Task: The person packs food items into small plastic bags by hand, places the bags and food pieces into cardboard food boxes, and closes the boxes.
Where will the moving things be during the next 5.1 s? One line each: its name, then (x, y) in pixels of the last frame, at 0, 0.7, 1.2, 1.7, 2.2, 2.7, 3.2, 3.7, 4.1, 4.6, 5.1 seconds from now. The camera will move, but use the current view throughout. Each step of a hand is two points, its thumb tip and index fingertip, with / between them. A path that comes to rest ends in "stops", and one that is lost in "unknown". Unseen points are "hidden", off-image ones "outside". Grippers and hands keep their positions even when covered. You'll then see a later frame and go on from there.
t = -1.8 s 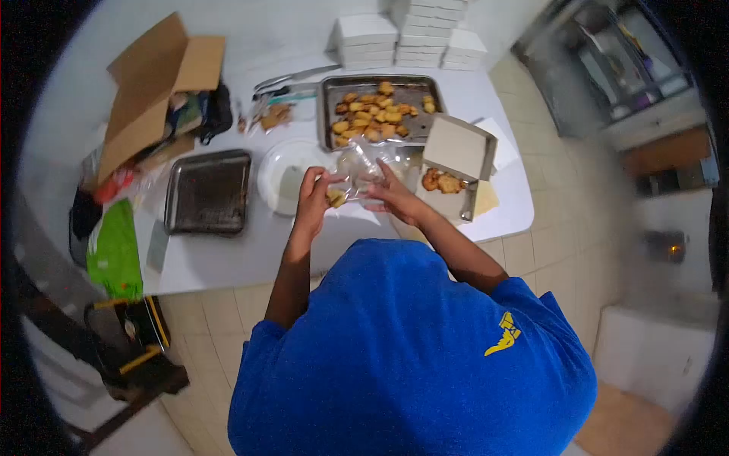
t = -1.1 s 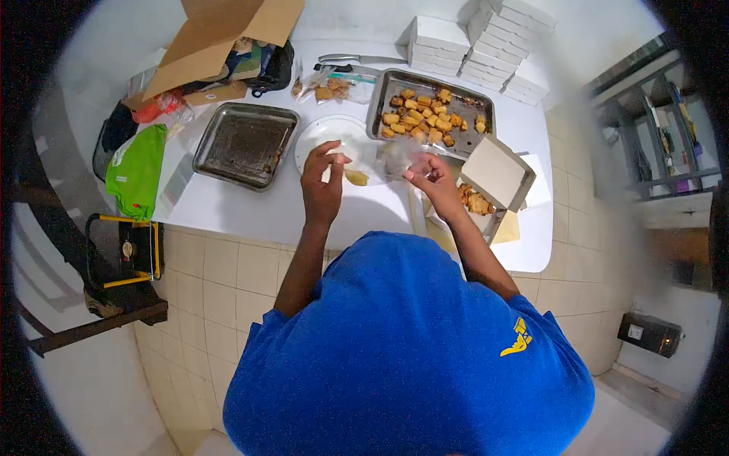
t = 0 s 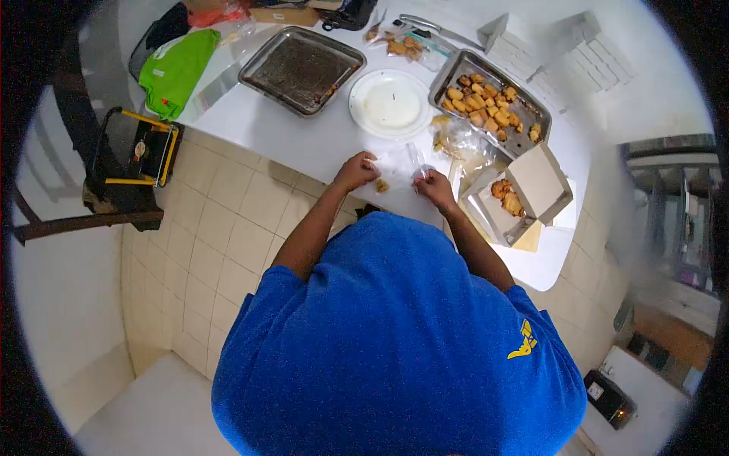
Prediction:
small clear bag with yellowish food: (392, 176) (397, 178) (408, 166) (398, 175) (397, 182) (402, 179) (405, 187) (401, 178) (403, 204) (374, 232) (290, 234)
left hand: (378, 171)/(375, 164) (383, 176)/(387, 170) (387, 166)/(392, 161) (384, 186)/(393, 182) (380, 182)/(388, 180) (391, 172)/(395, 163) (381, 184)/(388, 177) (383, 193)/(383, 183) (394, 220)/(390, 208) (378, 253)/(371, 243) (285, 249)/(282, 236)
right hand: (415, 180)/(418, 181) (398, 209)/(396, 204) (396, 203)/(394, 174) (416, 178)/(411, 165) (424, 189)/(419, 180) (422, 193)/(421, 185) (430, 198)/(425, 194) (437, 183)/(440, 171) (427, 197)/(422, 186) (393, 205)/(385, 196) (298, 215)/(291, 210)

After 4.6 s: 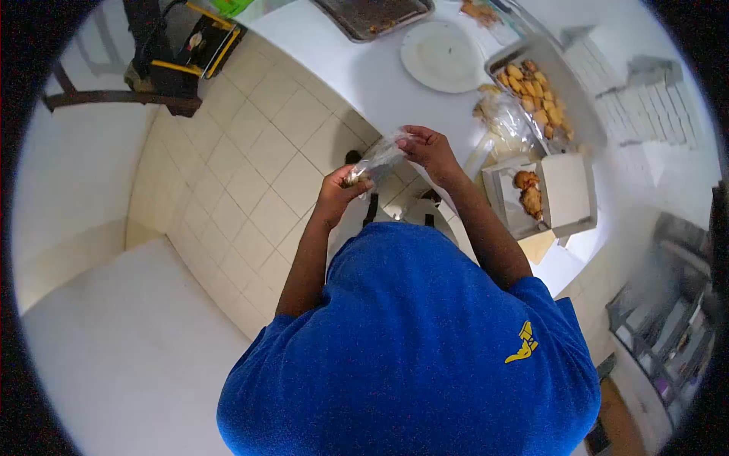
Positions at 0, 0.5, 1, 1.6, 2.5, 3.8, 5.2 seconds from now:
small clear bag with yellowish food: (374, 162) (289, 137) (249, 138) (272, 145) (248, 134) (482, 177) (508, 188)
left hand: (369, 183)/(367, 172) (278, 146)/(282, 134) (250, 145)/(256, 140) (266, 147)/(266, 128) (247, 130)/(249, 126) (457, 177)/(463, 167) (488, 111)/(491, 110)
right hand: (402, 142)/(399, 132) (307, 122)/(304, 118) (258, 143)/(261, 125) (283, 140)/(286, 134) (257, 137)/(248, 118) (477, 187)/(488, 175) (512, 188)/(517, 192)

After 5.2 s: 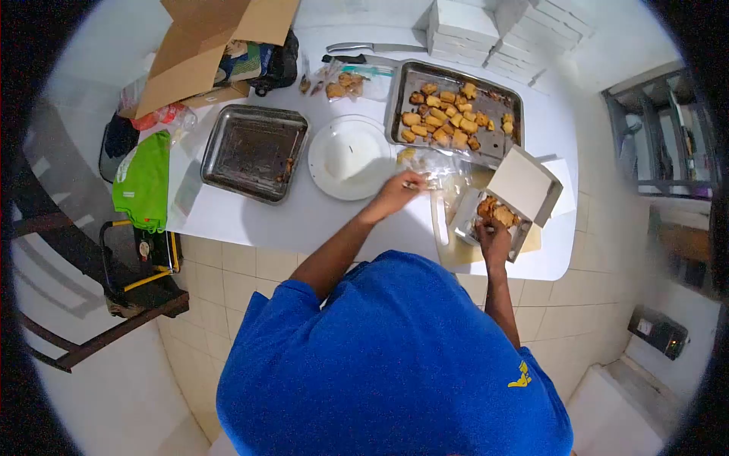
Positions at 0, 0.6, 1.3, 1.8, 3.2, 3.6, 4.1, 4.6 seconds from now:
small clear bag with brown food: (305, 83) (288, 69) (372, 223) (392, 227) (394, 239) (396, 235) (393, 241) (399, 243)
left hand: (420, 187)/(420, 182) (289, 74)/(287, 77) (346, 206)/(349, 204) (375, 237)/(366, 233) (388, 259)/(389, 247) (384, 263)/(387, 243) (388, 256)/(388, 232) (399, 250)/(394, 228)
right hand: (480, 226)/(486, 224) (496, 218)/(493, 223) (382, 195)/(380, 186) (404, 220)/(416, 215) (405, 261)/(393, 245) (405, 268)/(393, 245) (395, 270)/(390, 246) (404, 270)/(393, 251)

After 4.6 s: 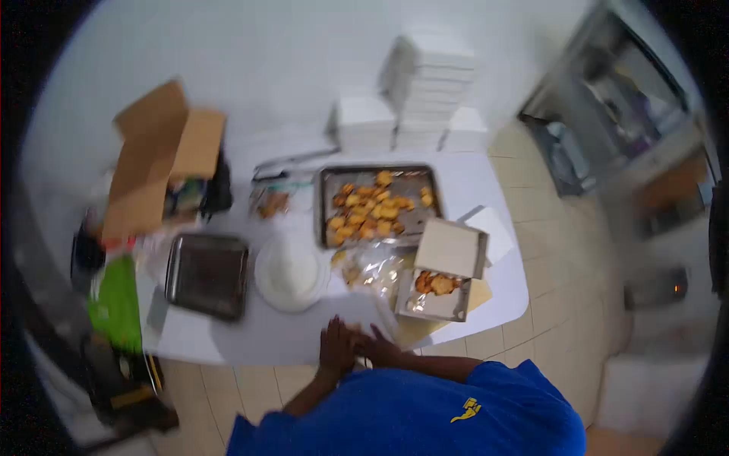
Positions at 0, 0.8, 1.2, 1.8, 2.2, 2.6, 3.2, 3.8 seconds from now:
left hand: (354, 343)/(344, 324) (353, 340)/(340, 321) (354, 341)/(341, 322) (354, 340)/(341, 322) (355, 338)/(342, 321) (347, 357)/(332, 334) (339, 347)/(340, 342) (339, 344)/(335, 335)
right hand: (366, 358)/(350, 344) (364, 360)/(349, 342) (365, 359)/(350, 341) (367, 359)/(351, 341) (364, 359)/(350, 342) (361, 356)/(345, 341) (361, 346)/(352, 338) (355, 340)/(346, 331)

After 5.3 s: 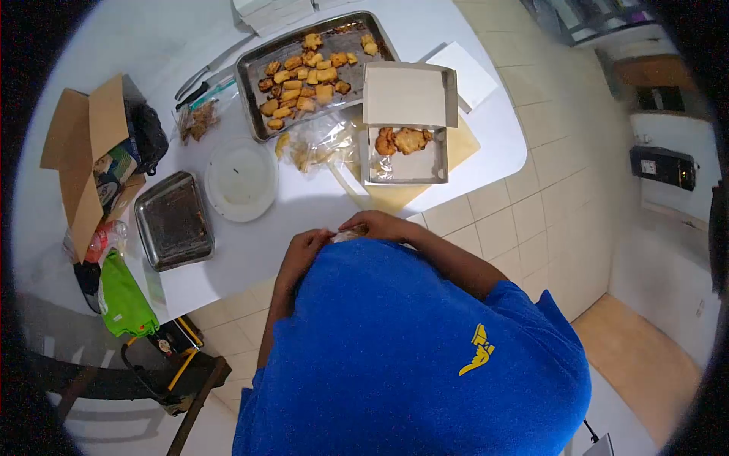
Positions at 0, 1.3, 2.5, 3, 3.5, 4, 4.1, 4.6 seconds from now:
small clear bag with brown food: (349, 234) (422, 173) hidden hidden hidden hidden hidden hidden
white cardboard box with fried food pieces: (406, 141) (407, 140) (410, 156) (420, 153) (219, 8) outside stops
white cardboard box with round fried food: (466, 76) (466, 76) (466, 76) (466, 76) (466, 76) (461, 71) (454, 72) (437, 100)
left hand: (330, 238)/(331, 236) (360, 125)/(359, 103) (377, 174)/(361, 156) (396, 179)/(377, 148) (199, 41)/(193, 44) outside/(223, 7) (222, 2)/(214, 18) (405, 106)/(398, 95)
right hand: (351, 242)/(341, 230) (454, 130)/(452, 110) (433, 177)/(450, 145) (450, 161)/(444, 149) (448, 145)/(445, 134) (464, 104)/(486, 67) (461, 100)/(477, 59) (452, 118)/(460, 84)

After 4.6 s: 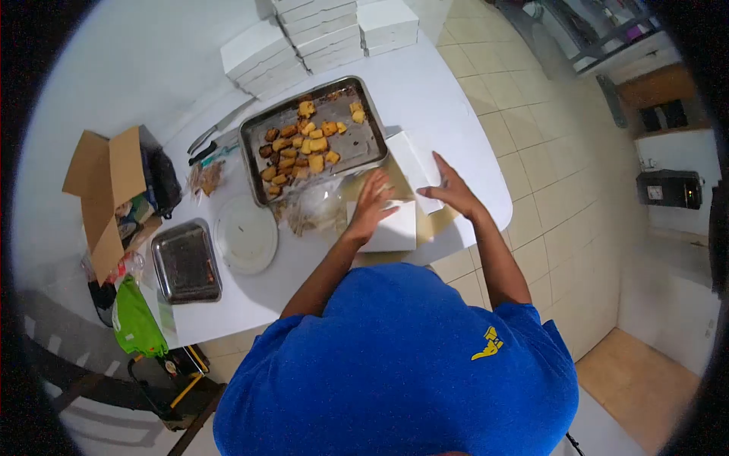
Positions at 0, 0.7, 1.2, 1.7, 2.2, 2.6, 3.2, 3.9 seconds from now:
white cardboard box with round fried food: (416, 170) (386, 207) (385, 209) (382, 209) (386, 207) (377, 224) stops
small clear bag with yellowish food: hidden hidden hidden hidden (301, 222) (277, 237) (253, 289) (256, 315)
left hand: (379, 184)/(377, 170) (364, 233)/(364, 211) (360, 238)/(344, 224) (362, 257)/(351, 244) (342, 254)/(332, 234) (250, 234)/(256, 232) (233, 283)/(234, 274) (249, 311)/(250, 309)
right hand: (423, 193)/(436, 154) (411, 225)/(403, 201) (414, 207)/(406, 202) (451, 175)/(454, 159) (438, 180)/(430, 169) (366, 219)/(362, 196) (257, 282)/(255, 269) (267, 318)/(266, 315)

